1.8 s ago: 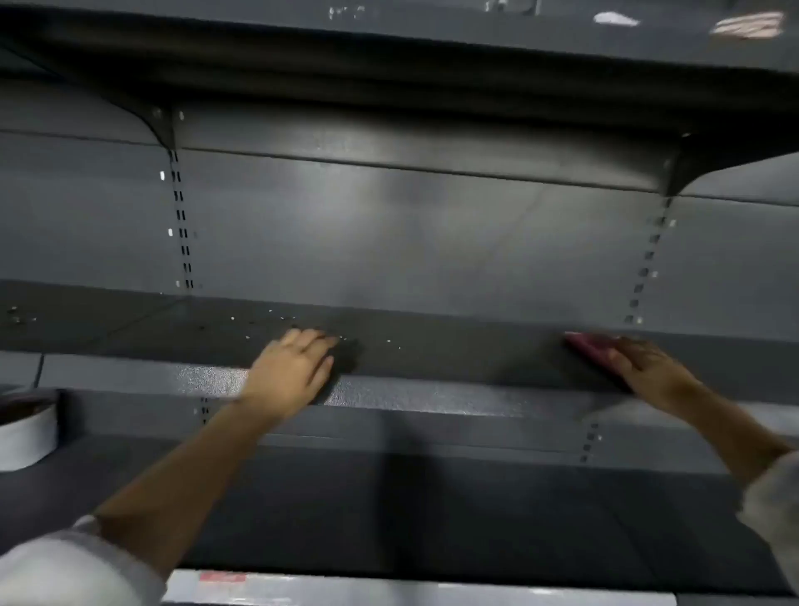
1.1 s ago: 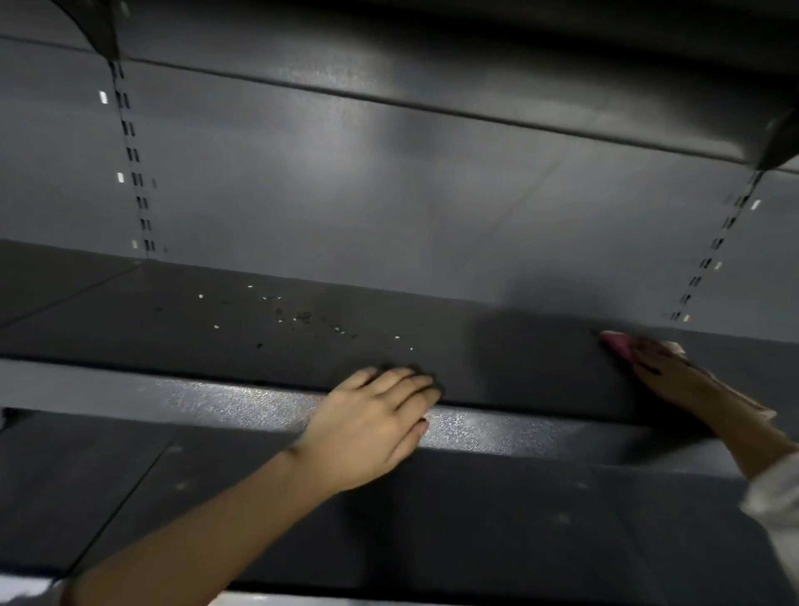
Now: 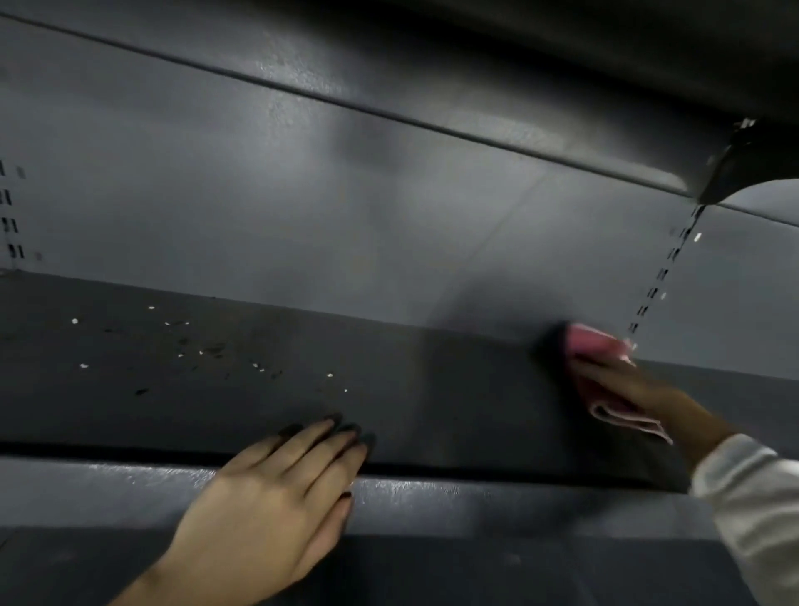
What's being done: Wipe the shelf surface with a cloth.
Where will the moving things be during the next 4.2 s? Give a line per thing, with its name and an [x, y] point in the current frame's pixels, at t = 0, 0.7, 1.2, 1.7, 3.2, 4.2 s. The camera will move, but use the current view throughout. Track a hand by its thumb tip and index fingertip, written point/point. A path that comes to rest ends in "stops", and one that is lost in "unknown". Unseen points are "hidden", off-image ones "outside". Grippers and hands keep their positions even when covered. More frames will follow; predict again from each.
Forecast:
pink cloth: [602, 365] [423, 353] [477, 378] [382, 339] [282, 315] [179, 334]
left hand: [358, 480]/[363, 460] [354, 487]/[357, 445] [253, 475]/[274, 444] [21, 469]/[116, 450] [76, 480]/[129, 443] outside
right hand: [574, 366]/[567, 368] [432, 356]/[415, 348] [488, 398]/[485, 371] [408, 323]/[380, 337] [270, 320]/[270, 317] [166, 344]/[176, 334]

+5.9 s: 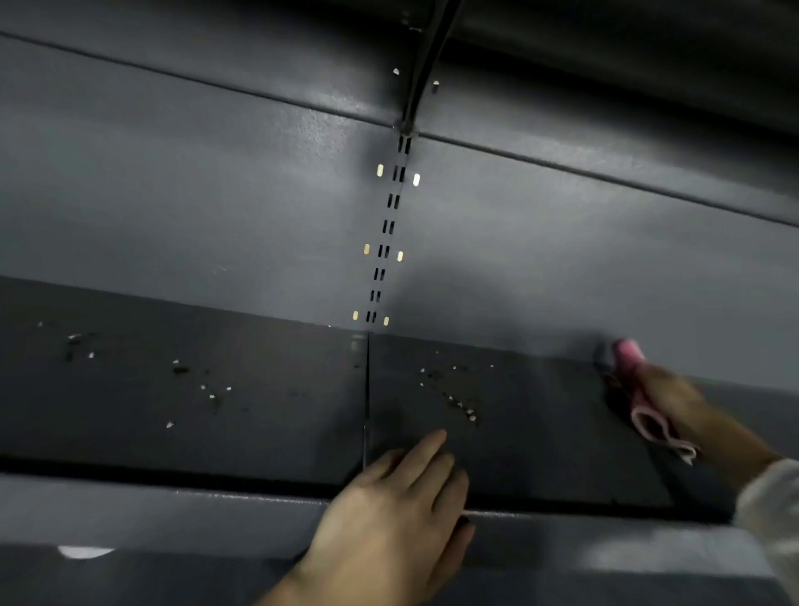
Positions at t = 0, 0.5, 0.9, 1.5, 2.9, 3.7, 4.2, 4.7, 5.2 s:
pink cloth: [637, 387] [411, 350] [596, 392] [352, 361] [574, 373] [284, 378] [391, 369] [246, 353] [303, 333]
left hand: [471, 541]/[456, 507] [465, 532]/[450, 496] [360, 501]/[345, 460] [214, 480]/[228, 465] [189, 474]/[208, 446] [10, 472]/[99, 451] [8, 461]/[87, 456] outside/[79, 452] [43, 500]/[86, 452]
right hand: [617, 354]/[613, 371] [427, 332]/[418, 343] [581, 373]/[570, 377] [366, 357]/[359, 364] [581, 345]/[544, 357] [279, 344]/[305, 347] [384, 367]/[390, 365] [251, 337]/[238, 349] [301, 324]/[303, 335]

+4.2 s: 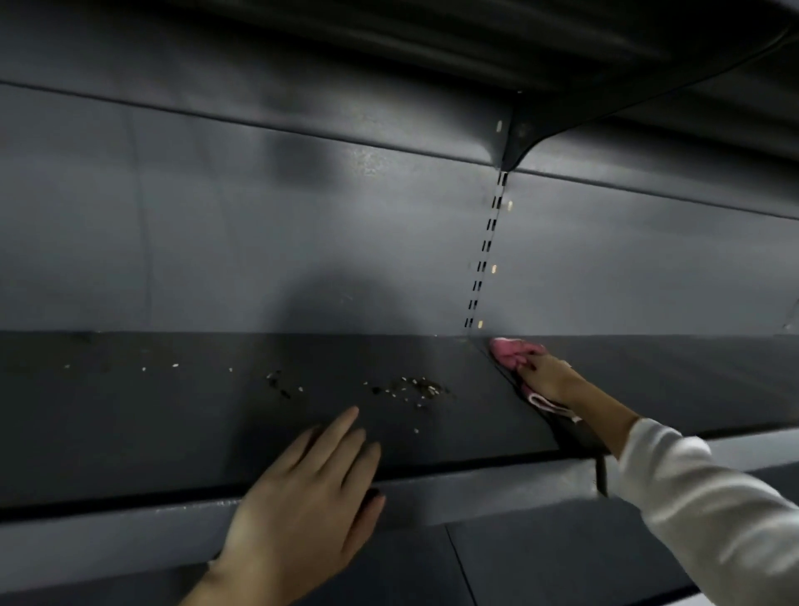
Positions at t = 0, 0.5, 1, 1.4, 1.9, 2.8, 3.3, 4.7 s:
pink cloth: [519, 362] [416, 367] [430, 344] [438, 356] [435, 384] [430, 362] [213, 353] [345, 351]
left hand: [385, 468]/[365, 466] [382, 472]/[363, 463] [381, 499]/[366, 462] [371, 488]/[356, 460] [230, 489]/[241, 472] [139, 487]/[158, 473] [121, 489]/[150, 488] outside/[38, 511]
right hand: [519, 361]/[510, 360] [418, 352]/[406, 364] [430, 336]/[426, 346] [440, 332]/[423, 343] [437, 375]/[420, 372] [436, 347]/[439, 356] [215, 334]/[221, 351] [339, 343]/[350, 358]

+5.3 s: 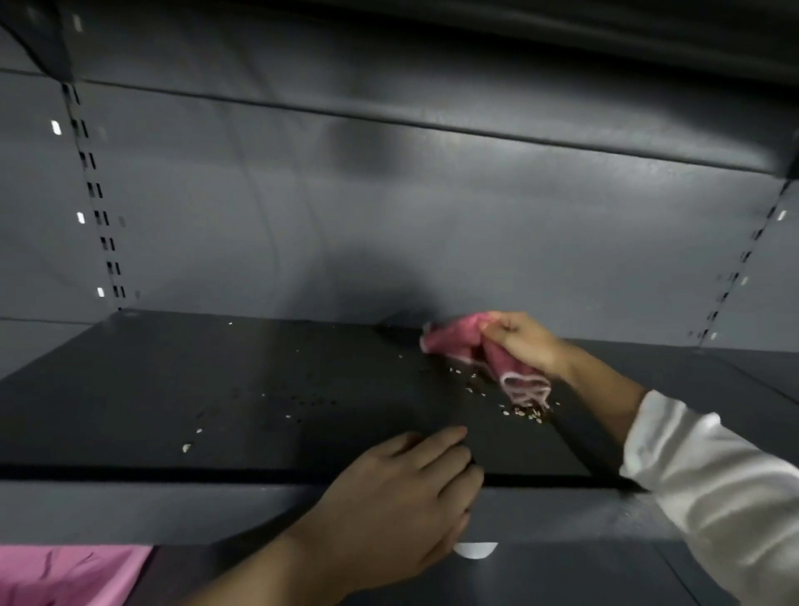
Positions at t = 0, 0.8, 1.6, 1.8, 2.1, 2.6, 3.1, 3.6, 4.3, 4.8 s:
pink cloth: [484, 350] [391, 367] [433, 340] [374, 341] [423, 337] [509, 387] [348, 370] [485, 366] [444, 351] [292, 340]
left hand: [470, 528]/[472, 498] [422, 529]/[431, 481] [324, 472]/[328, 480] [323, 472]/[339, 471] [318, 484]/[324, 476] [267, 489]/[287, 472] [189, 529]/[228, 484] unknown
right hand: [479, 324]/[463, 330] [398, 357]/[382, 347] [426, 331]/[419, 332] [371, 336]/[356, 334] [424, 313]/[403, 324] [494, 372]/[488, 363] [354, 342]/[340, 361] [479, 359]/[475, 360] [440, 337]/[435, 344] [285, 328]/[269, 342]

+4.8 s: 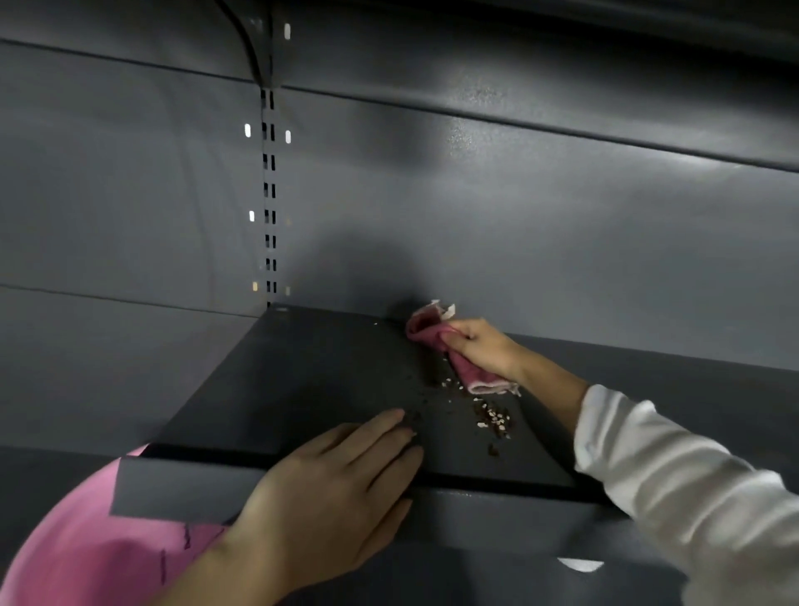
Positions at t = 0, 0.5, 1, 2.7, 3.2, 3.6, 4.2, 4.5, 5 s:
pink cloth: [449, 345] [460, 322] [446, 339] [357, 371] [567, 375] [372, 361] [524, 336] [379, 327] [493, 362]
left hand: [415, 476]/[412, 468] [411, 511]/[414, 478] [410, 482]/[409, 467] [265, 522]/[298, 473] [273, 512]/[298, 465] [272, 518]/[298, 465] [272, 473]/[292, 448] [277, 514]/[300, 464] [255, 485]/[277, 462]
right hand: [441, 333]/[427, 346] [456, 309]/[446, 310] [441, 312]/[428, 319] [383, 379]/[371, 360] [561, 402]/[568, 371] [400, 363]/[373, 356] [512, 340]/[510, 341] [403, 335]/[372, 324] [491, 348]/[477, 342]

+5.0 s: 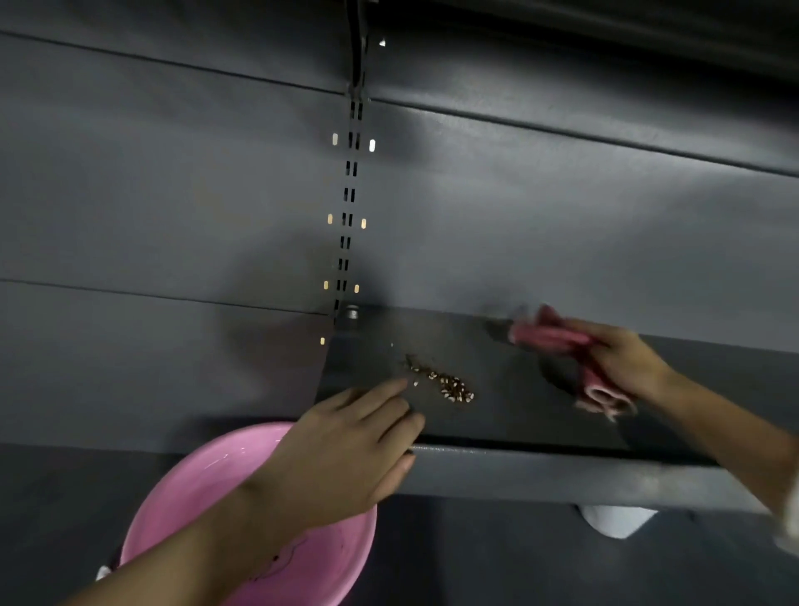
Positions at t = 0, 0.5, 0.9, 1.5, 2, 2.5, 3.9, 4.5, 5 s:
pink cloth: [567, 350] [455, 367] [500, 353] [392, 348] [519, 361] [463, 368] [454, 320] [471, 347] [452, 360]
left hand: [412, 459]/[412, 441] [415, 467]/[416, 451] [383, 459]/[392, 448] [387, 461]/[398, 441] [383, 465]/[408, 440] [381, 458]/[403, 433] [391, 477]/[407, 438] [386, 468]/[406, 425] [183, 497]/[167, 466]
right hand: [567, 337]/[548, 333] [453, 349]/[433, 365] [510, 343]/[487, 333] [419, 342]/[379, 346] [543, 362]/[504, 341] [494, 354]/[461, 328] [470, 322]/[446, 311] [496, 328]/[455, 310] [481, 384]/[445, 356]

